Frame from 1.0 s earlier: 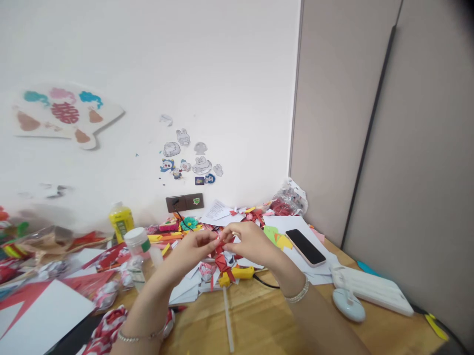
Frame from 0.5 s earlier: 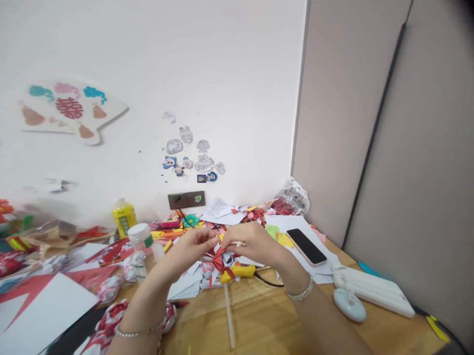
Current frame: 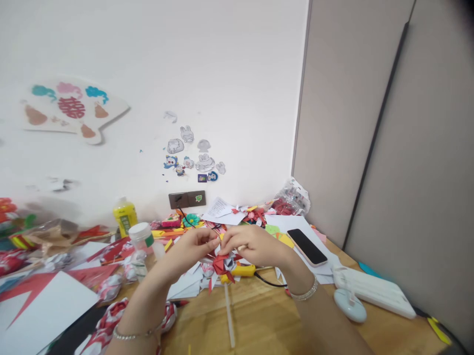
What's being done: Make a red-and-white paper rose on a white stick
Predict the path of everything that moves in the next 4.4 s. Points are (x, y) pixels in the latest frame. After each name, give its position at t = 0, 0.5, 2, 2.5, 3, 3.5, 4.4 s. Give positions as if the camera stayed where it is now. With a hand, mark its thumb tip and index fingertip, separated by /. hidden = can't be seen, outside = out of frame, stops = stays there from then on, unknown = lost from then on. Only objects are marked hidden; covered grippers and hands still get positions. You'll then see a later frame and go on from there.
red-and-white paper rose: (223, 262) (226, 243) (226, 254) (226, 257) (225, 259) (225, 261) (219, 261)
left hand: (226, 242)/(220, 251) (220, 227)/(219, 235) (227, 238)/(224, 240) (228, 239)/(219, 248) (224, 244)/(223, 247) (220, 249)/(217, 256) (226, 241)/(217, 245)
right hand: (240, 247)/(220, 261) (231, 226)/(231, 224) (226, 237)/(230, 237) (230, 243)/(230, 240) (228, 246)/(226, 246) (227, 247)/(224, 250) (232, 247)/(219, 256)

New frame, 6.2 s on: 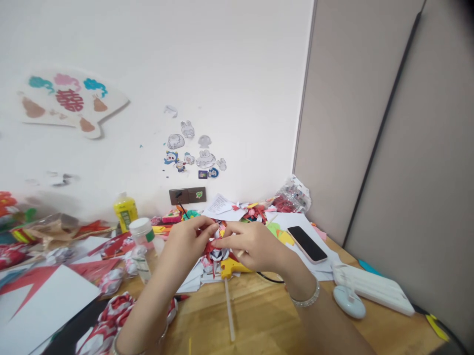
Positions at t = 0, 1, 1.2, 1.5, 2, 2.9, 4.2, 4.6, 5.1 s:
red-and-white paper rose: (217, 251) (232, 242) (231, 241) (231, 235) (229, 242) (226, 255) (225, 256) (224, 257) (227, 263)
left hand: (218, 225)/(216, 235) (233, 228)/(227, 225) (234, 230)/(227, 228) (230, 223)/(226, 222) (229, 228)/(222, 233) (227, 242)/(219, 242) (222, 241)/(217, 246) (219, 245)/(221, 245) (226, 250)/(222, 251)
right hand: (235, 245)/(212, 250) (228, 227)/(229, 226) (229, 228)/(228, 225) (231, 221)/(232, 219) (229, 229)/(232, 228) (225, 238)/(226, 236) (227, 242)/(228, 242) (232, 243)/(228, 245) (230, 246)/(225, 247)

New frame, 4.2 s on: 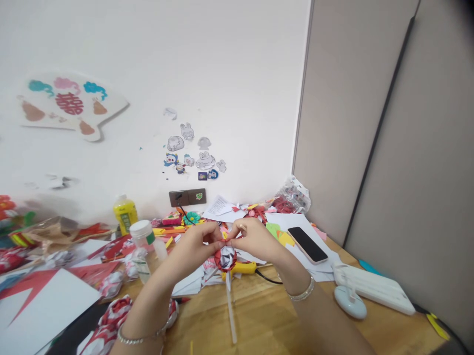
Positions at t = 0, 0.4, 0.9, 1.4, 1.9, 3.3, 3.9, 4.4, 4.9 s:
red-and-white paper rose: (226, 257) (225, 259) (228, 264) (223, 258) (222, 256) (228, 231) (230, 229) (231, 231) (231, 239)
left hand: (223, 243)/(218, 247) (220, 247)/(221, 246) (227, 251)/(222, 252) (226, 235)/(218, 245) (225, 233)/(218, 243) (229, 221)/(230, 220) (226, 222)/(229, 220) (227, 223)/(228, 220) (230, 229)/(229, 236)
right hand: (228, 244)/(228, 244) (232, 244)/(229, 247) (231, 247)/(226, 249) (225, 243)/(221, 247) (238, 236)/(218, 243) (233, 221)/(228, 217) (234, 219)/(229, 217) (236, 220)/(233, 222) (233, 229)/(235, 232)

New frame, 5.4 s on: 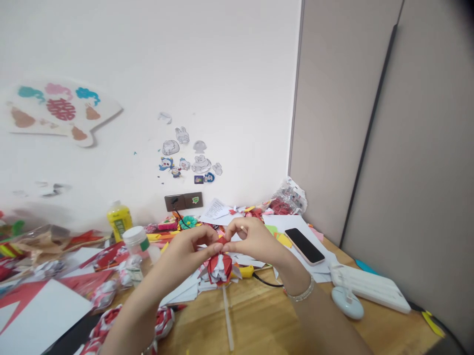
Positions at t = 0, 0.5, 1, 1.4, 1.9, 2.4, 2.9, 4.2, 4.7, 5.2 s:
red-and-white paper rose: (220, 266) (223, 262) (223, 264) (222, 262) (219, 264) (217, 272) (217, 267) (209, 268) (210, 264) (209, 264)
left hand: (222, 244)/(217, 249) (225, 245)/(216, 249) (225, 246)/(217, 251) (225, 244)/(218, 248) (223, 247)/(217, 250) (218, 258)/(212, 260) (217, 253)/(213, 257) (216, 244)/(209, 248) (214, 240)/(206, 247) (213, 238)/(207, 245)
right hand: (220, 250)/(226, 243) (224, 246)/(227, 242) (225, 251)/(227, 244) (224, 254)/(225, 242) (223, 255)/(222, 245) (224, 258)/(218, 255) (225, 255)/(220, 254) (220, 250)/(206, 252) (225, 250)/(205, 255) (222, 251)/(204, 258)

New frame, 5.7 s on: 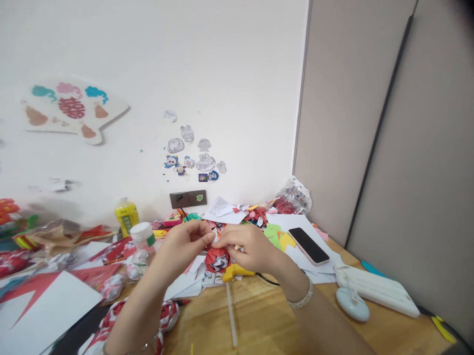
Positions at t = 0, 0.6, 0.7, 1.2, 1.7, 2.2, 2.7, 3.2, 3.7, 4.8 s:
red-and-white paper rose: (217, 258) (219, 246) (219, 243) (218, 226) (211, 253) (220, 284) (219, 285) (223, 287) stops
left hand: (220, 233)/(212, 241) (220, 224)/(211, 231) (220, 222)/(213, 228) (234, 233)/(226, 213) (224, 254)/(216, 243) (227, 287)/(224, 267) (225, 291)/(223, 267) (226, 297)/(230, 272) stops
right hand: (231, 246)/(212, 253) (232, 224)/(226, 223) (229, 225)/(229, 234) (235, 215)/(233, 223) (238, 224)/(233, 218) (226, 271)/(217, 262) (223, 275)/(224, 282) (229, 273)/(226, 276) (227, 275)/(228, 279) (228, 277)/(227, 281)

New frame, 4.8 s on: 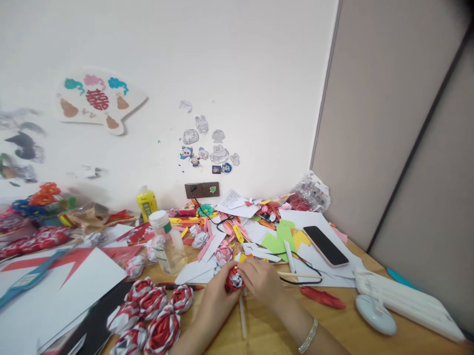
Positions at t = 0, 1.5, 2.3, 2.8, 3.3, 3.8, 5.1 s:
right hand: (240, 270)/(239, 273) (240, 271)/(234, 260) (240, 271)/(241, 275) (240, 269)/(240, 271) (240, 270)/(238, 269) (240, 269)/(241, 273) (240, 269)/(242, 274)

